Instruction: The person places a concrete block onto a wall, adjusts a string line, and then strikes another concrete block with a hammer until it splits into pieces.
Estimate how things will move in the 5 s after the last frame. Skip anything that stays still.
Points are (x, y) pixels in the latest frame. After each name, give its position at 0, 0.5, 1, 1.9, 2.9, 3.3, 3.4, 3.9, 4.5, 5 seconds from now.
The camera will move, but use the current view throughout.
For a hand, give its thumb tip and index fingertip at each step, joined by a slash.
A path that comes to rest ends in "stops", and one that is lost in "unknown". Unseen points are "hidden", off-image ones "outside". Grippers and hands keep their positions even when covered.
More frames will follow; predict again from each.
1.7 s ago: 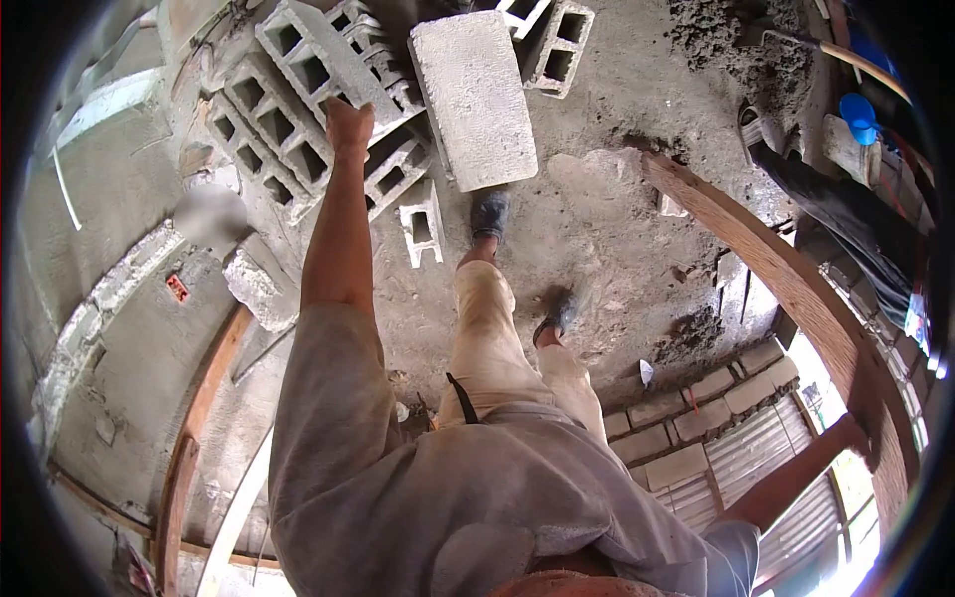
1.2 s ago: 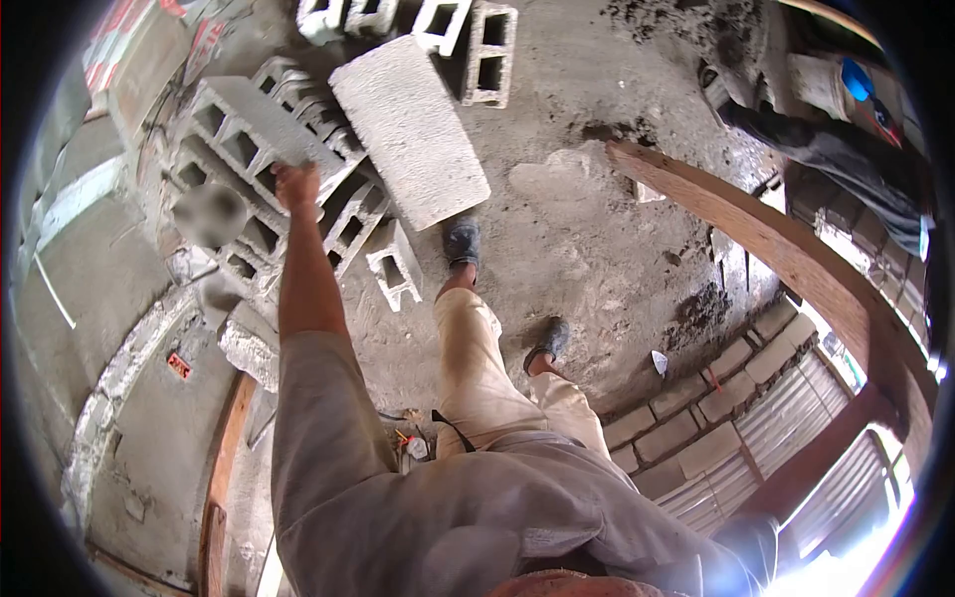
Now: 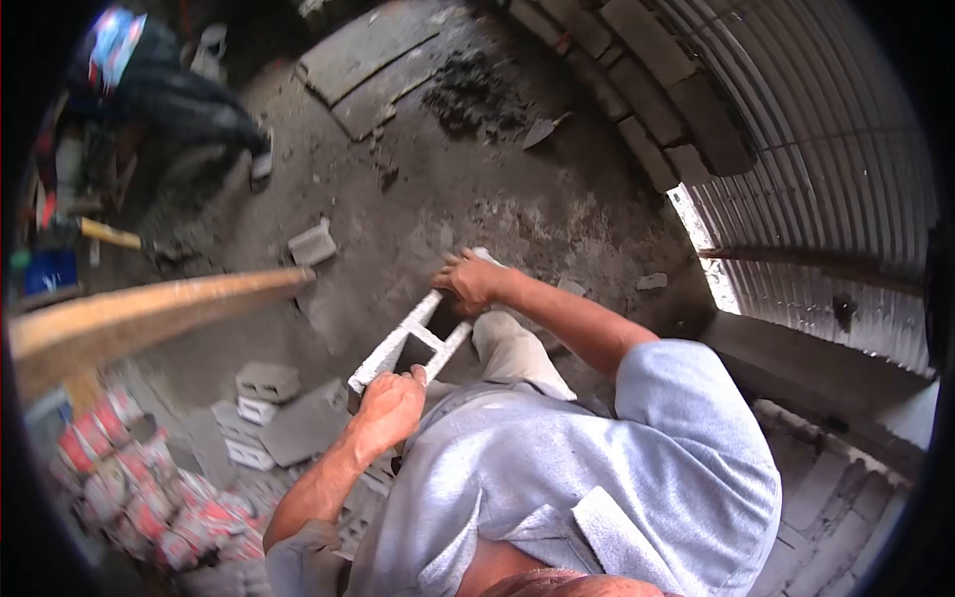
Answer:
grey hollow concrete block: (419, 334) (497, 110) outside outside outside stops
left hand: (409, 392)/(414, 367) (475, 147)/(484, 142) outside outside outside outside outside outside outside outside
right hand: (462, 305)/(436, 282) (540, 157)/(531, 152) outside outside outside stops

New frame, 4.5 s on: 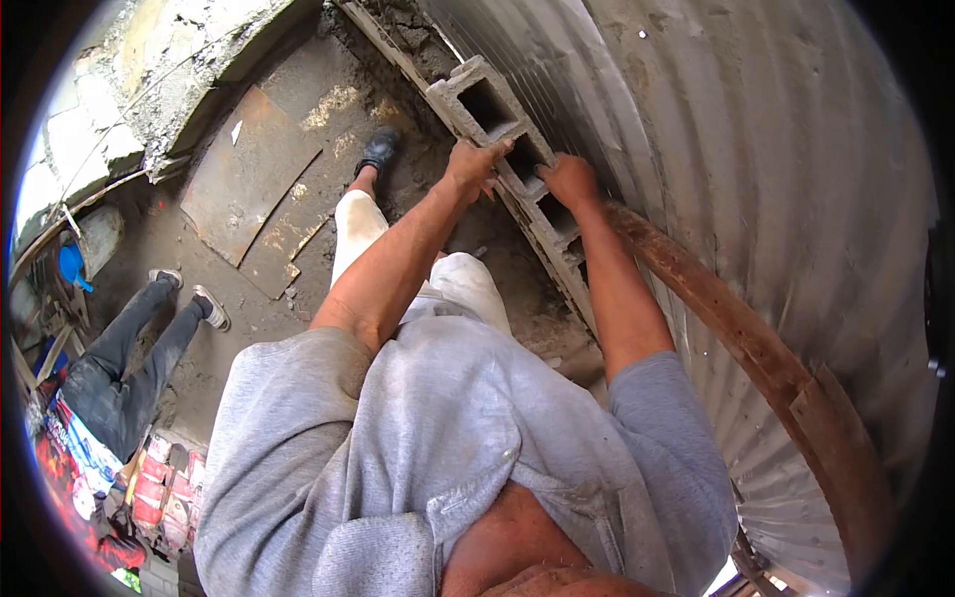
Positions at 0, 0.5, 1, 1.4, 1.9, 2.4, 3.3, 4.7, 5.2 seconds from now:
left hand: (511, 139)/(499, 146) (509, 134)/(496, 139) (469, 82)/(454, 79) (463, 84)/(468, 79) (469, 81)/(471, 75) (471, 80)/(472, 75) (498, 128)/(446, 114) (494, 119)/(476, 105) (511, 110)/(482, 102)
right hand: (539, 166)/(555, 162) (538, 166)/(554, 158) (539, 163)/(555, 156) (542, 169)/(561, 157) (573, 196)/(571, 184) stops

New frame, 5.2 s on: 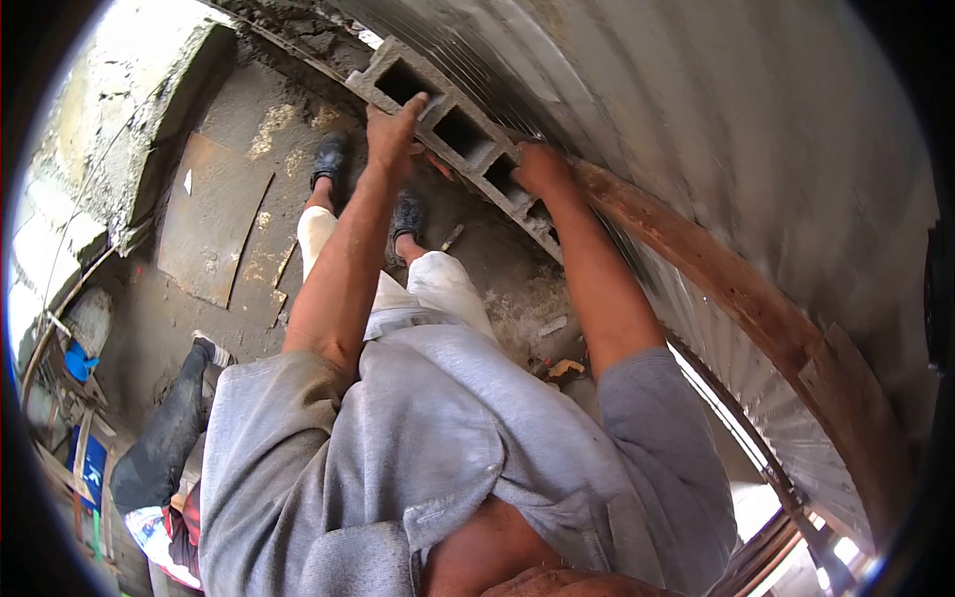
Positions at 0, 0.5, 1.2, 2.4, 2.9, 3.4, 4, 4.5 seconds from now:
left hand: (425, 91)/(397, 91) (434, 102)/(424, 103) (424, 97)/(398, 94) (422, 104)/(414, 95) (398, 109)/(358, 123) (252, 275)/(234, 280) (272, 158)/(264, 158) (273, 186)/(275, 189)
right hand: (521, 165)/(523, 151) (524, 163)/(524, 159) (524, 160)/(521, 146) (523, 158)/(521, 147) (521, 167)/(523, 135) (525, 172)/(540, 143) (475, 227)/(477, 208) (504, 284)/(507, 279)

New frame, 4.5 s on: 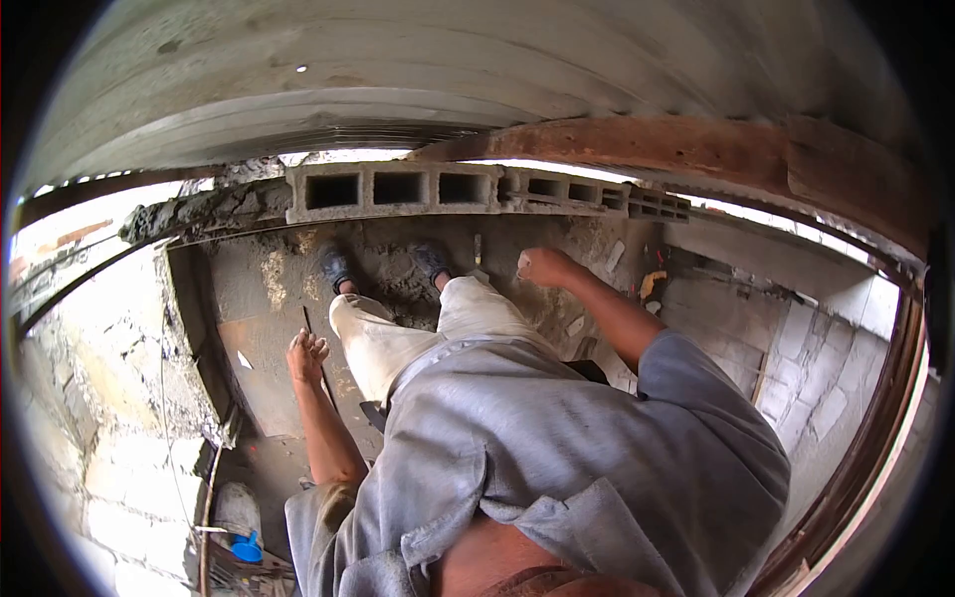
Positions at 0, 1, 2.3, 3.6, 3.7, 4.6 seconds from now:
left hand: (303, 325)/(306, 325) (325, 427)/(322, 433) (561, 442)/(563, 442) (590, 453)/(588, 448) (589, 458)/(586, 456) (575, 497)/(571, 490)
right hand: (522, 270)/(523, 264) (464, 223)/(463, 220) (524, 427)/(520, 416) (515, 424)/(517, 420) (528, 448)/(526, 443) outside

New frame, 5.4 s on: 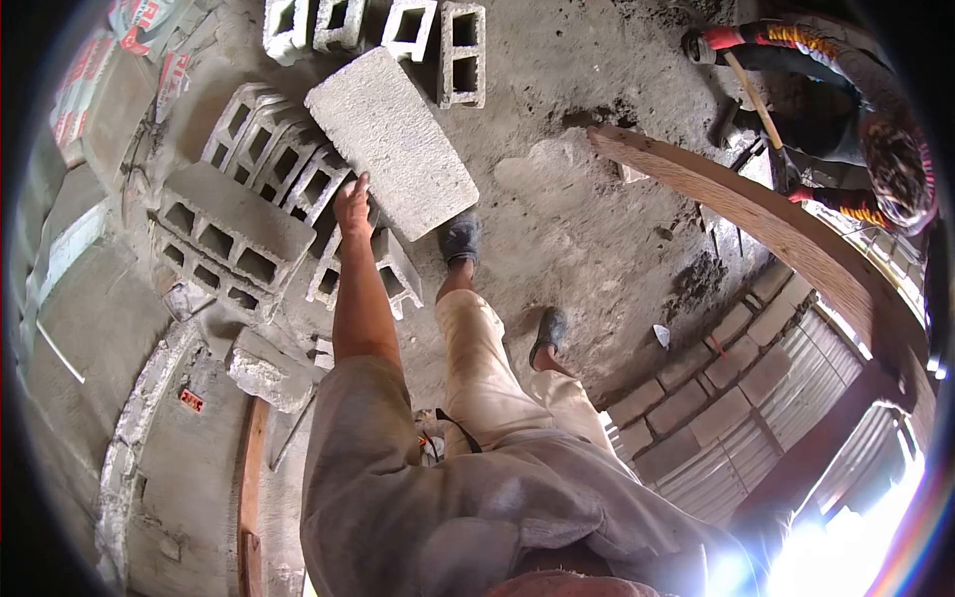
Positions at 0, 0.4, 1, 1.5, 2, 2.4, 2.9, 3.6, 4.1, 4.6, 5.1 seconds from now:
grey hollow concrete block: (391, 142) (392, 143) (460, 158) (610, 365) (676, 433) (717, 408) (760, 375) (825, 335) (852, 349) (865, 376) (848, 358)
left hand: (364, 171)/(363, 178) (368, 150)/(365, 150) (487, 156)/(454, 158) (644, 417)/(641, 402) (709, 465)/(709, 452) (754, 430)/(756, 408) (793, 391)/(785, 373) (851, 349)/(842, 337) (865, 361)/(862, 356) (871, 379)/(866, 377) (857, 354)/(851, 356)
right hand: (881, 338)/(876, 331) (874, 320)/(872, 319) (883, 319)/(882, 315) (689, 393)/(659, 383) (691, 469)/(679, 450) (725, 443)/(716, 432) (771, 416)/(765, 411) (834, 376)/(828, 376) (858, 386)/(856, 386) (870, 400)/(869, 402) (861, 370)/(861, 374)

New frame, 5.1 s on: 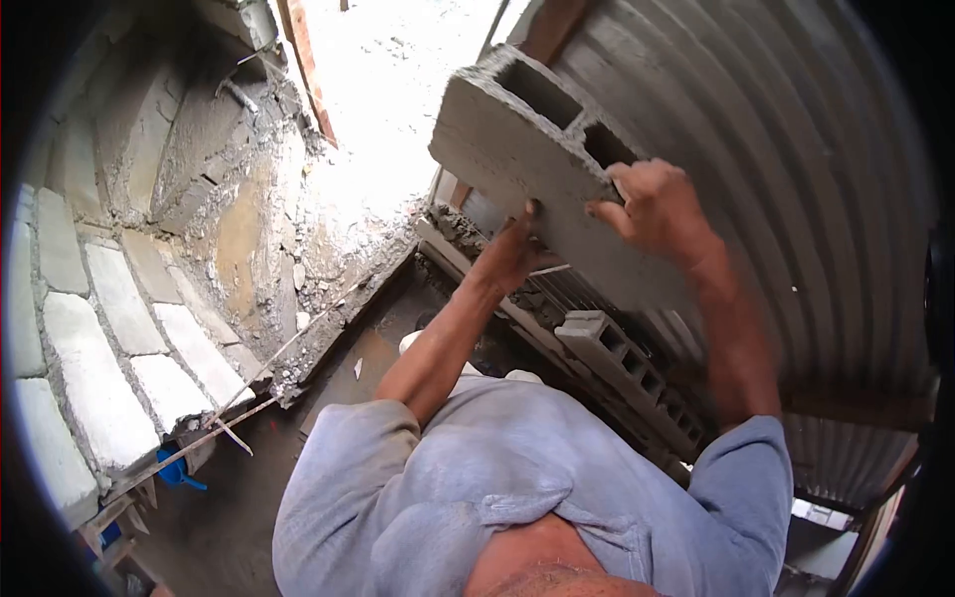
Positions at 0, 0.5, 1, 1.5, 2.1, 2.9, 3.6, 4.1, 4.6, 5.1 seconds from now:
grey hollow concrete block: (560, 179) (519, 203) (502, 207) (487, 214) (483, 221) (495, 211) (506, 219) (502, 223) stops
left hand: (527, 198)/(545, 190) (501, 216)/(519, 222) (472, 212)/(495, 207) (461, 218)/(481, 215) (457, 222)/(478, 220) (480, 192)/(458, 199) (480, 194)/(469, 197) (490, 189)/(470, 195) (475, 201)/(462, 205) (477, 199)/(465, 204)
right hand: (598, 205)/(621, 187) (536, 212)/(552, 198) (512, 221)/(524, 212) (500, 229)/(509, 221) (495, 234)/(502, 227) (497, 235)/(504, 229) (591, 255)/(593, 255) (543, 254)/(540, 243) stops

